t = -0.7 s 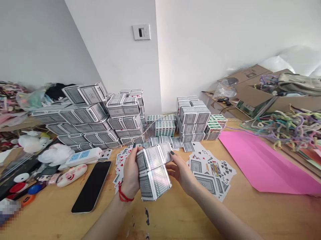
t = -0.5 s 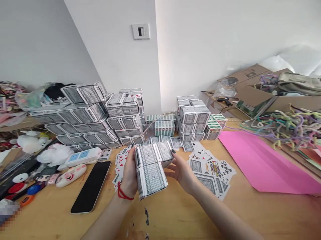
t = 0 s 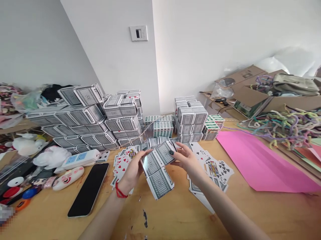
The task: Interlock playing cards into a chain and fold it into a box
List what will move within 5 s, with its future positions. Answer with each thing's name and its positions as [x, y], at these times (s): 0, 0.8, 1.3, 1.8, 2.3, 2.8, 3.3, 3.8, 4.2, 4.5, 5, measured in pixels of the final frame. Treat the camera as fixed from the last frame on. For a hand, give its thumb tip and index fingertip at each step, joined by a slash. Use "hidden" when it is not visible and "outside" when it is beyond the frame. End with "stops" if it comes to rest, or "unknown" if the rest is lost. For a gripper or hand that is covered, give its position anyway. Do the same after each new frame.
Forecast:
L-shaped playing card box: [159, 168] [163, 173] [162, 176] [165, 173] [166, 174] [168, 176] stops
left hand: [146, 152]/[152, 150] [160, 170]/[161, 149] [163, 173]/[162, 155] [168, 182]/[160, 160] [169, 186]/[157, 163] [171, 188]/[157, 165] [169, 186]/[157, 166] [168, 186]/[156, 167] [167, 186]/[156, 167] [166, 185]/[158, 167] [167, 185]/[161, 167]
right hand: [174, 152]/[175, 143] [170, 160]/[167, 144] [170, 170]/[164, 151] [176, 176]/[169, 153] [180, 179]/[172, 158] [182, 184]/[171, 160] [184, 191]/[171, 164] [183, 191]/[173, 165] [182, 190]/[174, 164] [179, 187]/[171, 164] [178, 189]/[167, 163]

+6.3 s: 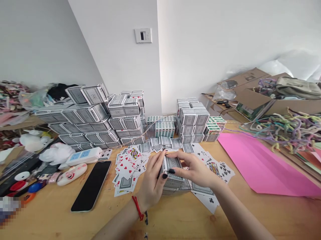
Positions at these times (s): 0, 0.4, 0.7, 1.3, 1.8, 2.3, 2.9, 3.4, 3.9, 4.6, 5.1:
L-shaped playing card box: [172, 173] [171, 173] [170, 173] [170, 173] [169, 172] [169, 171] [170, 172] [168, 170] [164, 163] [156, 168] [156, 169]
left hand: [168, 176]/[167, 152] [173, 173]/[166, 151] [165, 166]/[163, 150] [160, 163]/[165, 159] [161, 164]/[165, 161] [163, 166]/[166, 163] [162, 163]/[164, 157] [162, 161]/[162, 153] [154, 155]/[156, 148] [158, 163]/[159, 152] [159, 164]/[160, 152]
right hand: [173, 171]/[167, 157] [177, 163]/[168, 152] [176, 168]/[167, 152] [171, 166]/[165, 156] [172, 164]/[174, 162] [173, 163]/[174, 163] [171, 165]/[168, 152] [170, 160]/[170, 149] [165, 170]/[168, 148] [163, 177]/[161, 156] [163, 178]/[165, 162]

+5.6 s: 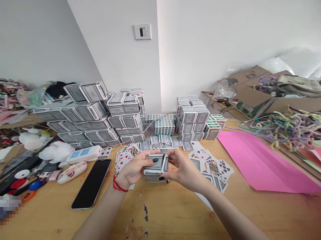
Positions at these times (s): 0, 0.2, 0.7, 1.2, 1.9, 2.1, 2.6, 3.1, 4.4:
L-shaped playing card box: [156, 167] [156, 167] [154, 166] [155, 166] [155, 168] [156, 167] [159, 167] [163, 169] [164, 170]
left hand: [158, 162]/[161, 151] [158, 163]/[161, 152] [155, 162]/[159, 152] [154, 156]/[159, 151] [155, 156]/[159, 152] [155, 154]/[160, 152] [164, 187]/[163, 152] [169, 185]/[167, 158] [169, 186]/[169, 156]
right hand: [162, 176]/[166, 159] [162, 176]/[165, 159] [163, 173]/[161, 156] [163, 174]/[160, 157] [164, 174]/[160, 160] [164, 172]/[160, 158] [166, 173]/[159, 159] [166, 174]/[161, 168] [164, 175]/[160, 161]

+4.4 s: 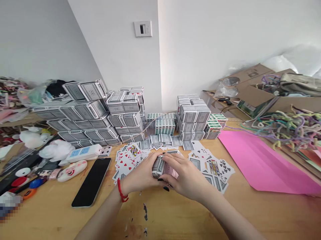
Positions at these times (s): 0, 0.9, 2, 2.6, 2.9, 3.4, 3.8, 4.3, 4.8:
L-shaped playing card box: [164, 169] [166, 170] [165, 171] [164, 162] [163, 156] [161, 154] [164, 165] stops
left hand: [169, 186]/[169, 155] [170, 186]/[171, 159] [169, 188]/[168, 160] [161, 161]/[156, 149] [152, 150]/[154, 145] [149, 157]/[152, 151] [154, 159]/[160, 157] [165, 166]/[169, 155] [165, 165]/[170, 156]
right hand: [164, 175]/[160, 161] [165, 179]/[162, 163] [159, 178]/[160, 161] [178, 149]/[178, 144] [173, 150]/[167, 151] [171, 155]/[169, 147] [178, 160]/[180, 167] [172, 158]/[171, 144] [170, 160]/[166, 149]

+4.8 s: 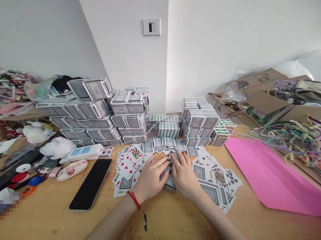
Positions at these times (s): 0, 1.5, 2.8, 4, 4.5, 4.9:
left hand: [169, 172]/[174, 163] [157, 165]/[157, 151] [157, 167]/[161, 156] [162, 168]/[165, 162] [160, 169]/[164, 162] [155, 166]/[161, 159]
right hand: [174, 166]/[169, 154] [179, 162]/[176, 153] [178, 164]/[184, 152] [177, 179]/[184, 155] [174, 179]/[184, 154] [176, 186]/[181, 156]

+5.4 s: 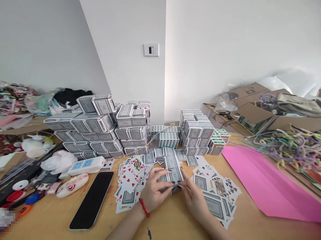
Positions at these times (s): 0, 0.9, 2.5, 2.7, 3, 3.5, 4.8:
L-shaped playing card box: [169, 169] [171, 177] [182, 190] [182, 191] [181, 193] [182, 189] [167, 176]
left hand: [171, 186]/[175, 187] [169, 182]/[169, 170] [181, 221]/[168, 169] [180, 218]/[168, 169] [179, 226]/[169, 170] [170, 211]/[167, 167] unknown
right hand: [182, 187]/[178, 186] [197, 175]/[189, 170] unknown

